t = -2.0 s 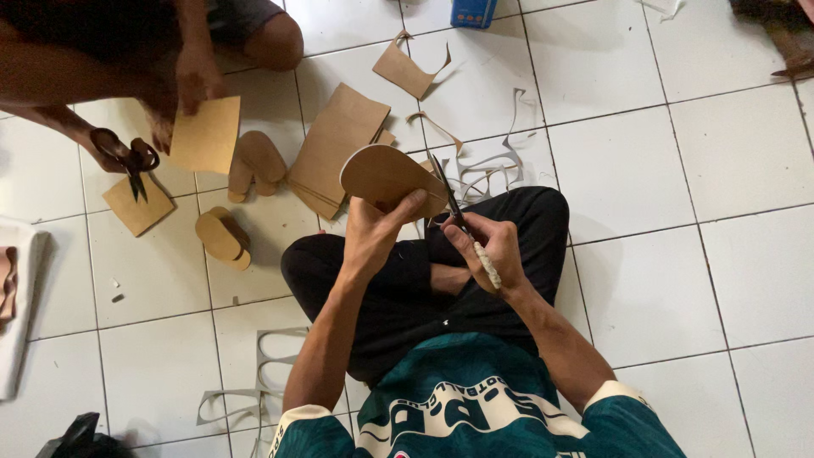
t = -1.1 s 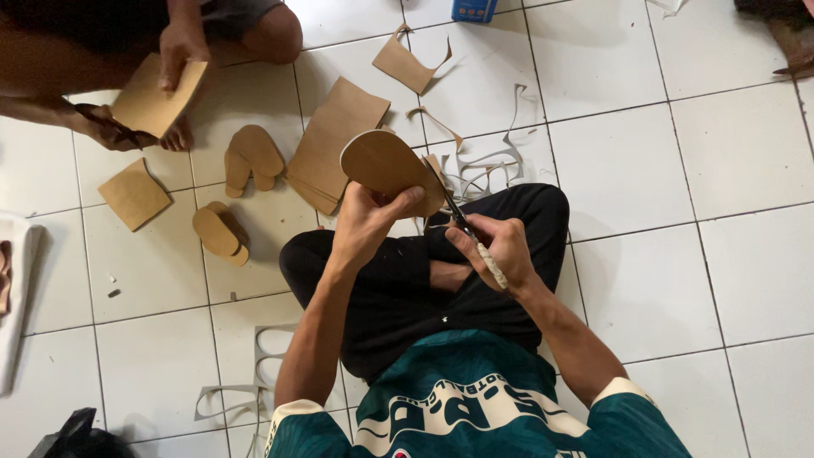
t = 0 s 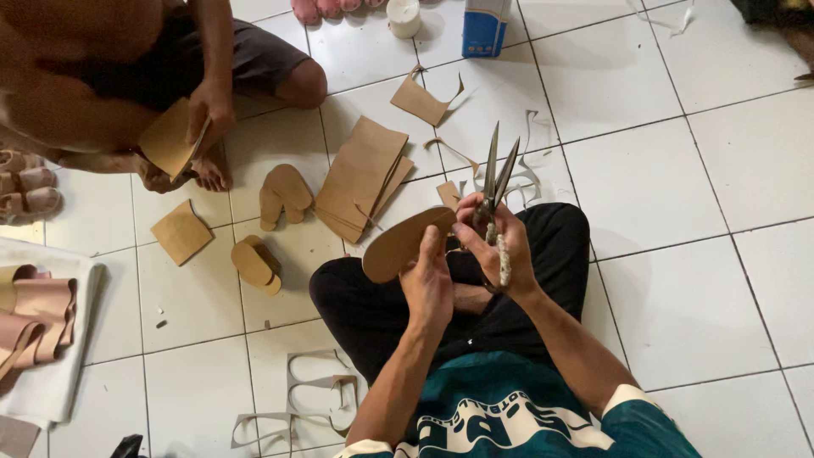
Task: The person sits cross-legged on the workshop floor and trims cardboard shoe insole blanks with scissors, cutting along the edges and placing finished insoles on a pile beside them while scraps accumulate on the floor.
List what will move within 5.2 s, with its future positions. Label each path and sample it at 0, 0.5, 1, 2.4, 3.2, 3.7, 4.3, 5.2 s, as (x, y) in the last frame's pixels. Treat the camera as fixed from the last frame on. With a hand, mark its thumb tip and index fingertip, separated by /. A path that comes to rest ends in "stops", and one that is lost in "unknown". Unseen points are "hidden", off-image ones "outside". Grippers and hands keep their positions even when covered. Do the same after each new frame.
scissors with white-wrapped handle: (491, 210) (479, 260) (484, 267) (499, 277) (534, 236) (501, 236) (489, 242) (486, 282)
rounded cardboard insole: (404, 244) (391, 257) (391, 258) (386, 261) (386, 232) (452, 277) (455, 283) (451, 293)
left hand: (430, 233)/(421, 219) (419, 248)/(414, 241) (423, 250)/(419, 252) (431, 265)/(418, 258) (408, 237)/(413, 226) (432, 251)/(428, 236) (447, 249)/(435, 237) (433, 266)/(423, 252)
right hand: (456, 229)/(461, 209) (464, 291)/(484, 248) (474, 295)/(491, 253) (491, 311)/(509, 272) (517, 250)/(527, 247) (464, 271)/(471, 250) (467, 264)/(469, 244) (488, 305)/(495, 276)

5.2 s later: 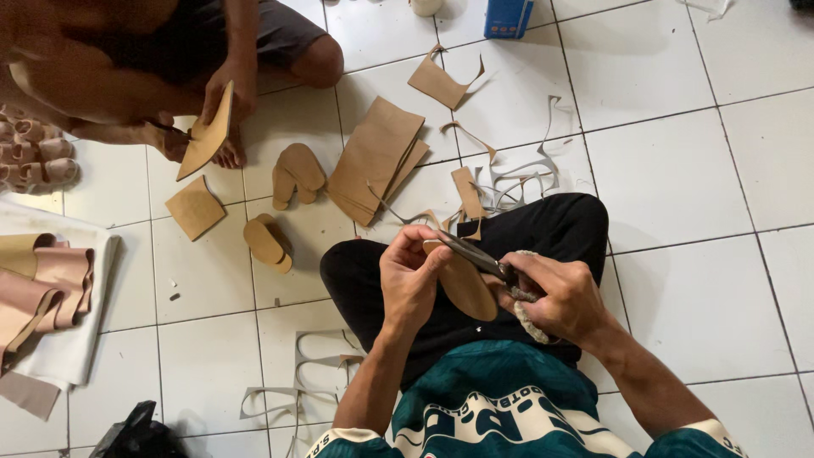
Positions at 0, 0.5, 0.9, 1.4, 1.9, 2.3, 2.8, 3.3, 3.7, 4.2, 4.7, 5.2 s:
scissors with white-wrapped handle: (499, 270) (527, 239) (527, 230) (526, 241) (515, 258) (517, 272) (534, 267) (542, 266) (553, 275) (528, 281) (518, 281) (599, 253)
rounded cardboard insole: (463, 280) (447, 261) (476, 209) (482, 240) (466, 254) (466, 263) (451, 258) (456, 261) (444, 211) (430, 235) (300, 169) (303, 169)
left hand: (446, 251)/(436, 237) (441, 237)/(425, 214) (463, 245)/(450, 246) (473, 227)/(473, 210) (459, 232)/(449, 219) (459, 243)/(449, 229) (461, 244)/(456, 227) (460, 256)/(457, 223) (422, 213)/(423, 189) (418, 230)/(414, 217) (317, 170)/(278, 170) (432, 108)/(407, 96)
right hand: (500, 294)/(509, 265) (511, 255)/(524, 243) (496, 243)/(500, 231) (499, 257)/(509, 243) (501, 287)/(528, 253) (502, 295)/(525, 270) (514, 295)/(536, 264) (525, 290)/(548, 259) (533, 285)/(532, 286) (516, 287)/(511, 293) (505, 286)/(505, 292) (589, 248)/(579, 258)

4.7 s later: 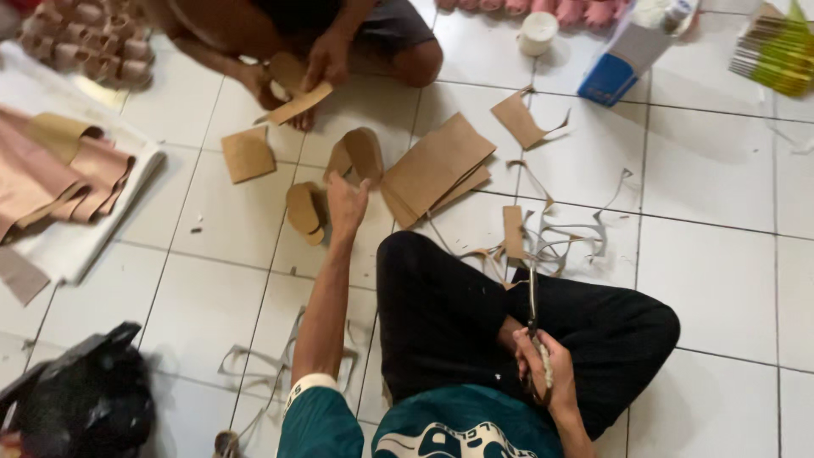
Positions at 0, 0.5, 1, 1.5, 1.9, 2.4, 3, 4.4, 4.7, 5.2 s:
scissors with white-wrapped handle: (533, 333) (619, 334) (605, 346) (589, 287) (522, 284) (553, 299) (549, 304) (548, 307) (527, 311) (544, 291)
cardboard piece with curved cutout: (518, 121) (518, 121) (522, 123) (536, 223) (490, 274) (534, 269) (521, 268) (473, 202) (470, 175) (527, 190)
left hand: (381, 160)/(344, 147) (504, 141)/(484, 121) (526, 122)/(503, 82) (519, 198)/(519, 190) (489, 290)/(491, 277) (524, 288)/(531, 275) (513, 287)/(517, 278) (480, 226)/(480, 207) (479, 210)/(472, 182) (529, 229)/(525, 200)
right hand: (519, 333)/(516, 339) (611, 325)/(596, 331) (592, 337)/(582, 340) (567, 288)/(561, 281) (495, 295)/(497, 287) (532, 297)/(526, 296) (534, 293)/(525, 292) (535, 306)/(530, 297) (522, 317)/(510, 318) (531, 296)/(528, 274)

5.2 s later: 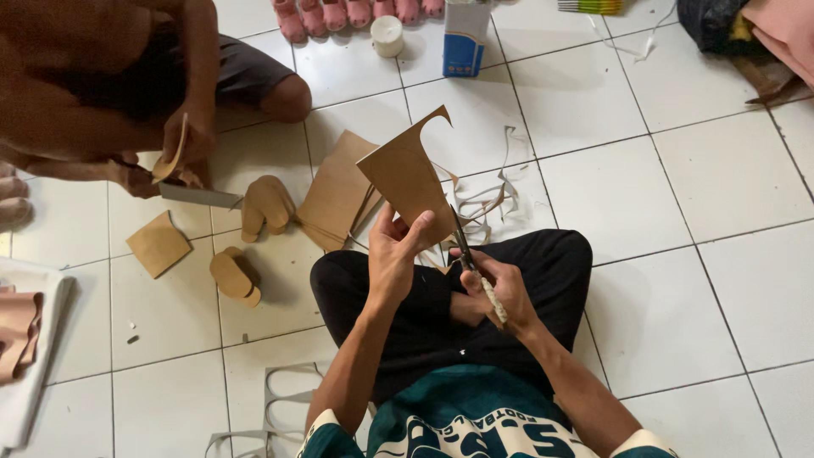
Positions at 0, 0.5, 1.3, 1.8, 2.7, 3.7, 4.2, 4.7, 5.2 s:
scissors with white-wrapped handle: (469, 262) (481, 257) (494, 262) (498, 273) (501, 286) (502, 284) (500, 279) (494, 268) (497, 265)
cardboard piece with curved cutout: (408, 182) (429, 186) (448, 205) (449, 210) (455, 231) (464, 248) (461, 255) (458, 257) (465, 267)
left hand: (427, 215)/(417, 189) (447, 218)/(437, 192) (457, 223)/(450, 203) (460, 227)/(453, 206) (457, 229)/(451, 215) (463, 232)/(460, 224) (463, 236)/(461, 226) (461, 236)/(461, 226) (471, 244)/(468, 237)
right hand: (458, 272)/(453, 253) (473, 271)/(464, 265) (479, 266)/(479, 264) (482, 270)/(482, 266) (479, 269)/(473, 251) (476, 273)/(481, 256) (484, 269)/(483, 260) (487, 273)/(485, 261) (489, 274)/(485, 263)

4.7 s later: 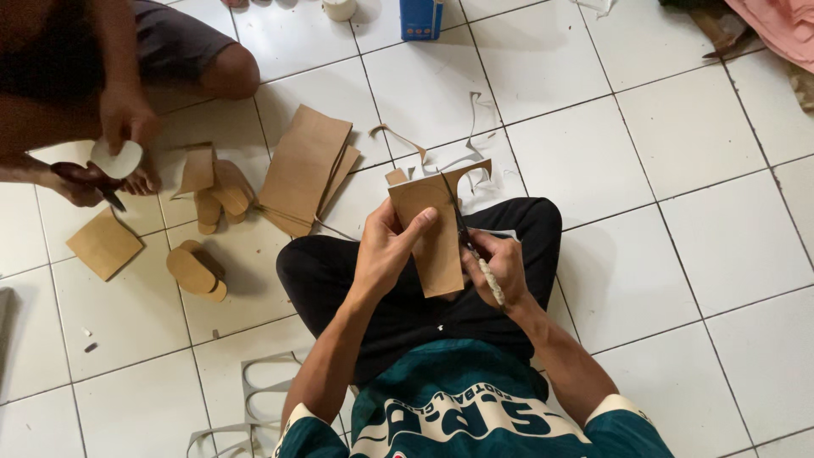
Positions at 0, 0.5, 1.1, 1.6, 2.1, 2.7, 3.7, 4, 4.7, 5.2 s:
scissors with white-wrapped handle: (467, 242) (470, 238) (477, 234) (480, 235) (479, 234) (463, 206) (445, 226) stops
cardboard piece with curved cutout: (430, 234) (437, 243) (438, 239) (438, 238) (431, 231) (424, 195) (410, 233) (411, 233) (413, 237) (399, 233)
left hand: (431, 213)/(431, 201) (441, 220)/(438, 212) (449, 216)/(444, 210) (451, 214)/(446, 205) (444, 213)/(443, 206) (443, 189)/(423, 160) (436, 237)/(414, 217) (439, 239)/(437, 237) (441, 245)/(438, 242) (429, 229)/(401, 197)
right hand: (460, 247)/(457, 234) (462, 248)/(458, 237) (468, 244)/(465, 232) (471, 244)/(471, 241) (472, 247)/(472, 245) (454, 212)/(452, 206) (442, 242)/(432, 244) (442, 243)/(433, 247) (446, 246)/(436, 250) (435, 246)/(427, 240)

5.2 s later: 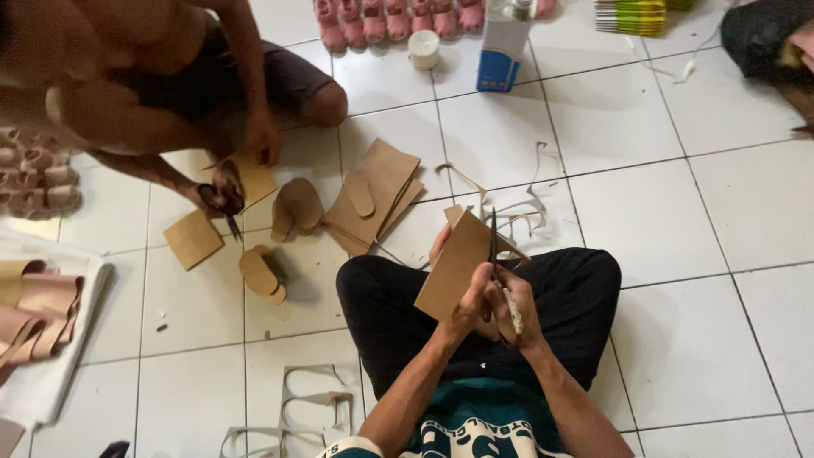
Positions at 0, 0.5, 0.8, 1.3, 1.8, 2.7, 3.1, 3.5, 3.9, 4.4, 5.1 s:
scissors with white-wrapped handle: (495, 267) (486, 262) (488, 266) (491, 267) (498, 266) (506, 270) (510, 271) (506, 262) stops
cardboard piece with curved cutout: (454, 265) (447, 260) (447, 260) (446, 259) (448, 258) (455, 259) (456, 255) (452, 240) (452, 244) (454, 242) (459, 235)
left hand: (484, 265)/(460, 231) (464, 249)/(441, 222) (465, 253)/(443, 225) (467, 254)/(446, 225) (472, 254)/(454, 220) (479, 258)/(468, 222) (478, 258)/(473, 222) (478, 242)/(469, 222) (476, 248)/(471, 228) (478, 248)/(473, 225) (485, 240)/(486, 234)
right hand: (487, 283)/(478, 277) (476, 271)/(472, 263) (479, 273)/(474, 264) (483, 275)/(479, 268) (491, 277)/(485, 272) (498, 276)/(496, 266) (503, 279)/(499, 274) (496, 269)/(494, 263) (497, 271)/(494, 261) (504, 274)/(498, 267) (498, 267)/(496, 251)

